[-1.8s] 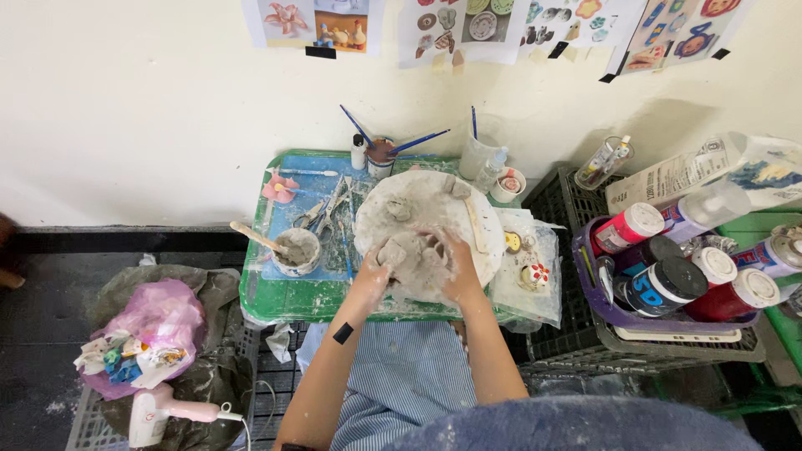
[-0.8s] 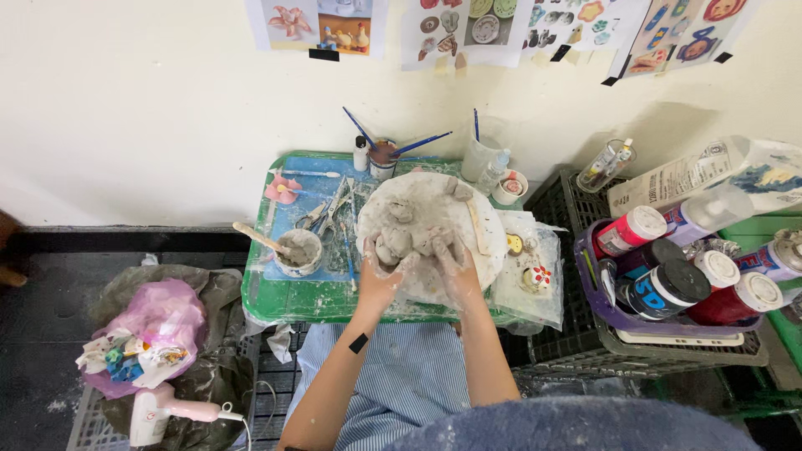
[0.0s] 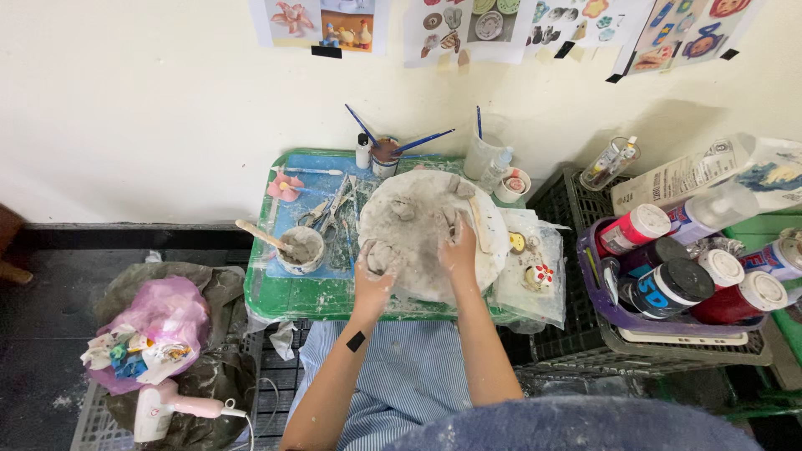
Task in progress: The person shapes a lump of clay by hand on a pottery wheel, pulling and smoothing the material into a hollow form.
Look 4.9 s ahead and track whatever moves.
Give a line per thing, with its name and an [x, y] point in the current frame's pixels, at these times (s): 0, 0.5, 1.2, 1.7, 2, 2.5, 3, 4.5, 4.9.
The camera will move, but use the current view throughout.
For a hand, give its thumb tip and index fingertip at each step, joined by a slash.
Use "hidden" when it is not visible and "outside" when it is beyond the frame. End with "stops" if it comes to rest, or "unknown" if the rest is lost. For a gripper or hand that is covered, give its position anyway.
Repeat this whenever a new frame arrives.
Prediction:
large gray clay lump: [381, 258] [374, 252] [413, 269] [440, 271] [417, 275] [415, 284] [443, 275] [428, 263] [445, 279]
left hand: [400, 264]/[379, 238] [380, 258]/[369, 239] [375, 241]/[401, 239] [441, 297]/[427, 254] [451, 279]/[434, 246] [409, 263]/[411, 264] [443, 302]/[427, 262] [420, 289]/[408, 260] [433, 294]/[434, 264]
right hand: [438, 219]/[450, 207] [389, 201]/[406, 186] [401, 267]/[390, 242] [471, 239]/[455, 256] [470, 264]/[421, 245] [448, 290]/[428, 250] [473, 258]/[446, 255] [465, 269]/[446, 237] [455, 258]/[444, 277]

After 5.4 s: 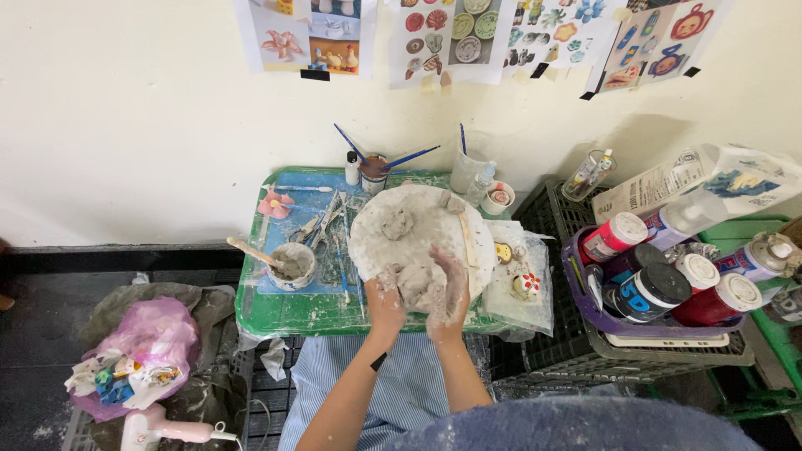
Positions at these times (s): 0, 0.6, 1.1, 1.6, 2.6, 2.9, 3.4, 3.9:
large gray clay lump: [419, 284] [425, 286] [426, 286] [414, 291] [456, 250] [456, 250] [430, 229] [414, 245]
small rough clay lump: [396, 224] [396, 224] [396, 224] [396, 224] [398, 224] [405, 217] [411, 206] [411, 206]
left hand: [399, 285]/[398, 267] [396, 267]/[420, 251] [391, 260]/[414, 240] [384, 265]/[421, 263] [408, 253]/[398, 212] [409, 238]/[403, 203] [415, 245]/[410, 218] [402, 240]/[411, 229]
right hand: [432, 286]/[436, 253] [463, 255]/[445, 263] [456, 261]/[444, 282] [431, 274]/[444, 237] [464, 236]/[468, 227] [478, 235]/[464, 227] [455, 213]/[446, 204] [429, 228]/[408, 230]

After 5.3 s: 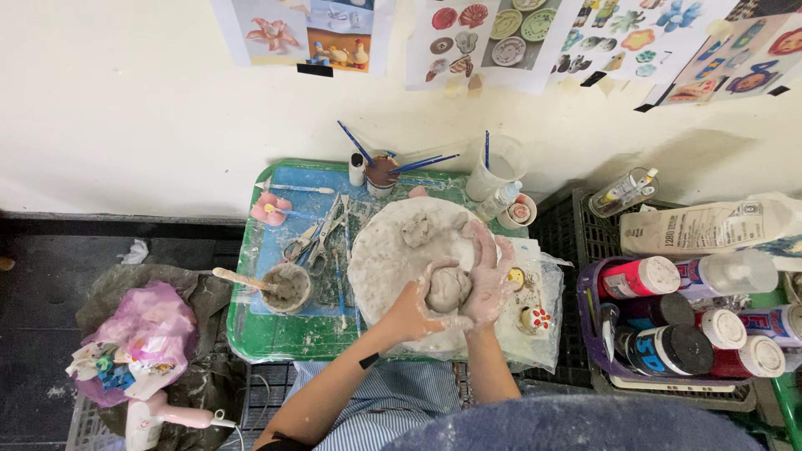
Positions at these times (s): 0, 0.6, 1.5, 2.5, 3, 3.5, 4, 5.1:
large gray clay lump: [446, 289] [436, 290] [426, 295] [419, 271] [429, 288] [430, 277] [421, 283] [441, 280]
left hand: [452, 321]/[444, 266] [441, 309]/[440, 273] [426, 271]/[404, 234] [366, 232]/[408, 215] [426, 297]/[411, 259] [417, 286]/[415, 250] [419, 284]/[431, 251] [445, 309]/[417, 263]
right hand: [512, 281]/[497, 235] [433, 288]/[424, 270] [440, 281]/[418, 277] [437, 290]/[438, 248] [435, 282]/[425, 262] [427, 263]/[421, 278] [494, 255]/[451, 231] [472, 261]/[442, 260]

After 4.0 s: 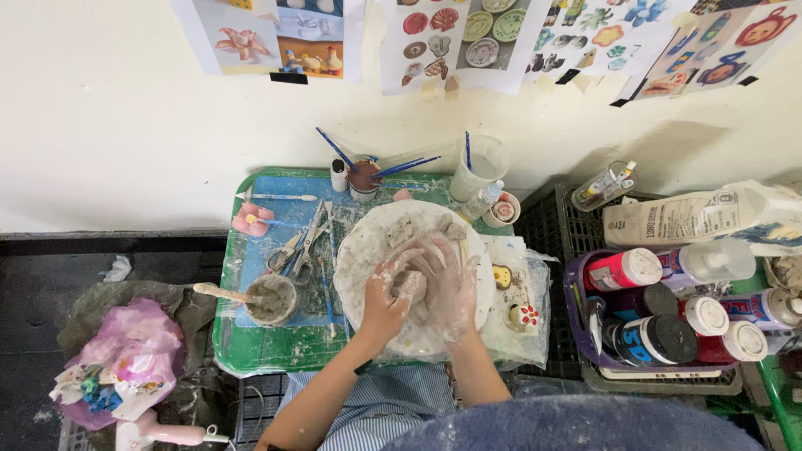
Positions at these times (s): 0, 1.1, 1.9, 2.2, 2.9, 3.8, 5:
large gray clay lump: [409, 287] [430, 282] [409, 282] [409, 290] [419, 289] [403, 282] [395, 284]
left hand: [407, 288]/[417, 254] [434, 311]/[404, 267] [378, 260]/[393, 266] [388, 257]/[407, 256] [414, 293]/[422, 271] [417, 304]/[411, 275] [397, 321]/[387, 284]
right hand: [479, 256]/[436, 234] [459, 262]/[430, 262] [451, 270]/[434, 245] [432, 283]/[409, 265] [440, 255]/[408, 248] [463, 252]/[447, 248] [390, 277]/[388, 274]

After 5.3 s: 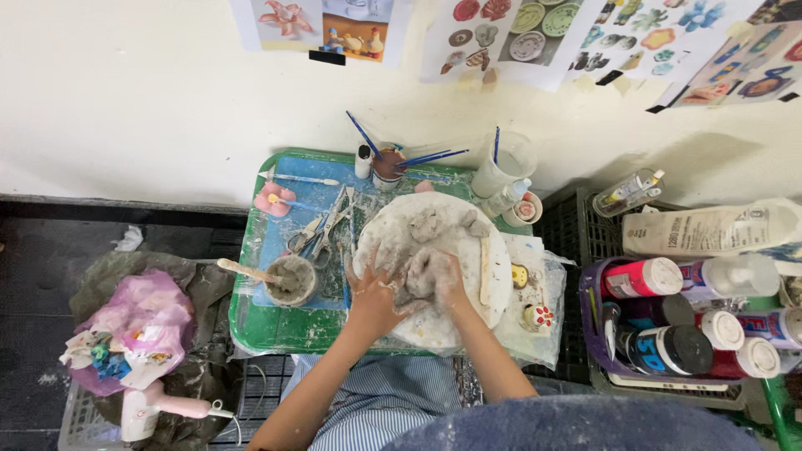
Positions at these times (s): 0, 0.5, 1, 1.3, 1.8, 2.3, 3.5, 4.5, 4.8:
large gray clay lump: [422, 274] [428, 278] [426, 278] [425, 277] [425, 272] [426, 279] [433, 276] [433, 284] [448, 289]
left hand: [412, 313]/[402, 281] [434, 312]/[407, 256] [428, 306]/[405, 258] [426, 300]/[412, 258] [423, 289]/[408, 255] [421, 290]/[410, 259] [424, 300]/[412, 260] [422, 333]/[407, 273] [392, 306]/[394, 260]
right hand: [424, 257]/[416, 265] [429, 280]/[424, 258] [426, 292]/[434, 272] [423, 292]/[430, 275] [418, 292]/[431, 269] [415, 294]/[429, 274] [461, 295]/[474, 266] [418, 300]/[431, 265] [441, 298]/[455, 270]

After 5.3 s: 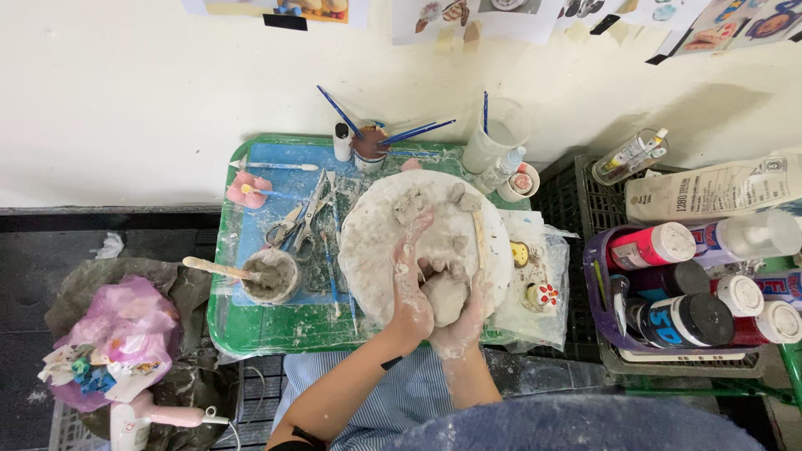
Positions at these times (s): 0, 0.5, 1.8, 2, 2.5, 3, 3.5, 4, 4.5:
large gray clay lump: [444, 297] [440, 297] [453, 286] [412, 287] [430, 281] [399, 283] [407, 272] [423, 279] [456, 274]
left hand: [410, 251]/[418, 222] [434, 264]/[422, 221] [429, 263]/[434, 219] [412, 246]/[419, 192] [394, 269]/[396, 229] [417, 274]/[399, 228] [381, 238]/[404, 212] [406, 242]/[422, 226] [413, 284]/[405, 243]
right hand: [483, 275]/[449, 263] [466, 276]/[457, 222] [495, 273]/[523, 186] [428, 315]/[456, 233] [488, 270]/[464, 196] [468, 262]/[451, 201] [479, 254]/[420, 208] [420, 304]/[431, 257] [470, 253]/[465, 253]

